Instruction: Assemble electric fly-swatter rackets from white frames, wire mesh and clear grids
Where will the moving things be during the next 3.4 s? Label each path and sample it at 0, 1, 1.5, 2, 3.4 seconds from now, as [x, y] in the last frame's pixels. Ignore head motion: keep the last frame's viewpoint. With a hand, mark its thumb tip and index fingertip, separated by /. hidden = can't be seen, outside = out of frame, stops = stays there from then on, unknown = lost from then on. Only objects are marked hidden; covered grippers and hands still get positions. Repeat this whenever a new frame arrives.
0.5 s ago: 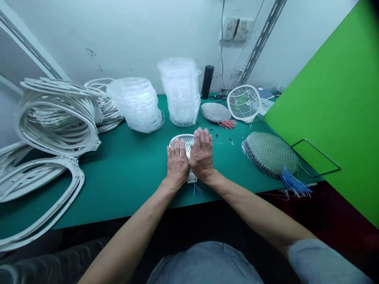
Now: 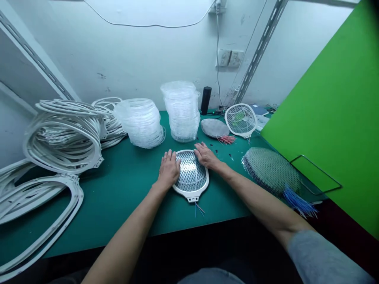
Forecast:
assembled white racket head: [189, 173] [192, 204] [159, 185] [166, 189] [188, 175]
left hand: [180, 163]/[177, 155] [182, 240]/[187, 245] [127, 208]/[134, 203] [161, 190]/[166, 183] [161, 180]/[165, 175]
right hand: [194, 153]/[192, 148] [199, 171]/[197, 172] [189, 170]/[182, 162] [177, 185]/[167, 181] [214, 172]/[208, 165]

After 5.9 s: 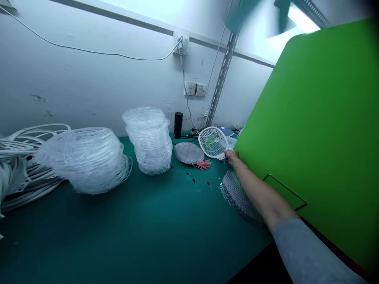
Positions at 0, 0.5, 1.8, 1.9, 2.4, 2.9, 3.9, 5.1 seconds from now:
white racket head with red and blue wires: [213, 143] [194, 181] [160, 267] [164, 262] [168, 272] [170, 276] [168, 283] outside
right hand: [223, 142]/[223, 150] [210, 201]/[210, 207] outside outside outside outside outside outside

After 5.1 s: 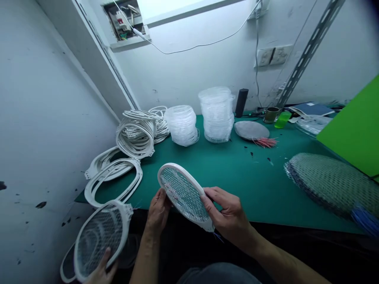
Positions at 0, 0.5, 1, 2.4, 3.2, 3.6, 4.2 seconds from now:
white racket head with red and blue wires: [184, 196] [198, 208] [229, 213] [222, 168] [222, 165] [221, 166] [221, 168]
left hand: [167, 188]/[170, 189] [166, 187]/[174, 194] [197, 180]/[202, 192] [218, 175]/[220, 176] [229, 187]/[230, 179] [227, 186]/[229, 180] [225, 190]/[227, 186]
right hand: [203, 198]/[195, 194] [221, 206]/[221, 199] [241, 188]/[240, 186] [231, 179]/[227, 174] [234, 189]/[224, 186] [234, 190]/[223, 187] [230, 196]/[222, 185]

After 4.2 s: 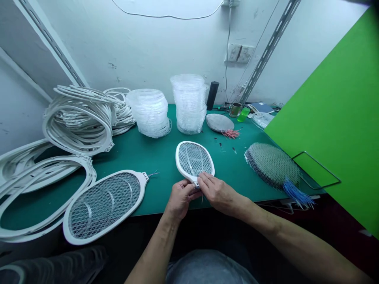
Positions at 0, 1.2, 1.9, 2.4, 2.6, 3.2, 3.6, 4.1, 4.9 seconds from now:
white racket head with red and blue wires: [195, 162] [195, 166] [197, 164] [196, 165] [196, 165] [197, 166] [197, 165] [196, 167] [187, 171]
white oval cover frame with grid: hidden [198, 148] [200, 149] [201, 156] [200, 158] [200, 159] [200, 159] [201, 158] [237, 126]
left hand: [199, 183]/[200, 179] [200, 182]/[199, 182] [193, 163]/[193, 167] [185, 158]/[193, 164] [186, 164]/[189, 166] [190, 171]/[187, 165] [191, 170]/[187, 164] [191, 171]/[186, 166] [178, 176]/[174, 172]
right hand: [204, 189]/[195, 179] [211, 165]/[207, 168] [215, 165]/[208, 164] [212, 176]/[204, 174] [210, 179]/[203, 177] [207, 182]/[201, 176] [200, 187]/[197, 178] [202, 176]/[200, 173] [261, 120]/[261, 125]

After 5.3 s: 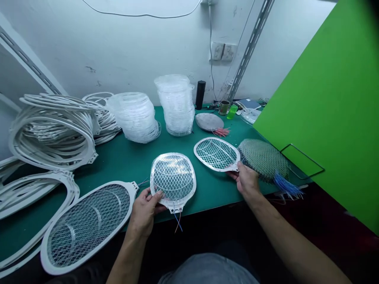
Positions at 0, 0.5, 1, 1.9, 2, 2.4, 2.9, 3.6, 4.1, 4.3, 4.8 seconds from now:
white racket head with red and blue wires: [173, 181] [174, 183] [180, 184] [179, 184] [180, 180] stops
left hand: [163, 191]/[159, 186] [164, 194]/[161, 189] [170, 198]/[160, 188] [170, 184]/[167, 172] [169, 181]/[166, 170] [170, 173]/[167, 163] [177, 172]/[174, 161] [177, 172]/[172, 160] [176, 170]/[172, 158] [171, 175]/[170, 169] [168, 188]/[167, 177]
right hand: [236, 160]/[235, 162] [230, 164]/[232, 172] [191, 180]/[188, 173] [192, 178]/[188, 171] [190, 176]/[187, 169] [189, 173]/[186, 167] [184, 170]/[183, 165] [178, 165]/[175, 158] stops

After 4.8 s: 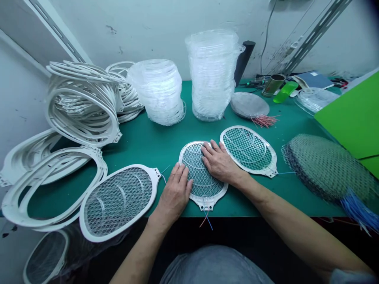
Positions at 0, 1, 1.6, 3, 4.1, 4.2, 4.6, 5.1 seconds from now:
left hand: [192, 181]/[191, 168] [192, 170]/[189, 156] [187, 175]/[187, 164] [189, 186]/[189, 172] [191, 186]/[188, 171] [191, 186]/[188, 170] [190, 185]/[187, 169] [188, 166]/[172, 154]
right hand: [203, 158]/[200, 148] [201, 160]/[199, 149] [199, 164]/[199, 149] [216, 184]/[218, 168] [215, 178]/[215, 163] [215, 178]/[216, 163] [214, 178]/[215, 163] [214, 177]/[216, 160]

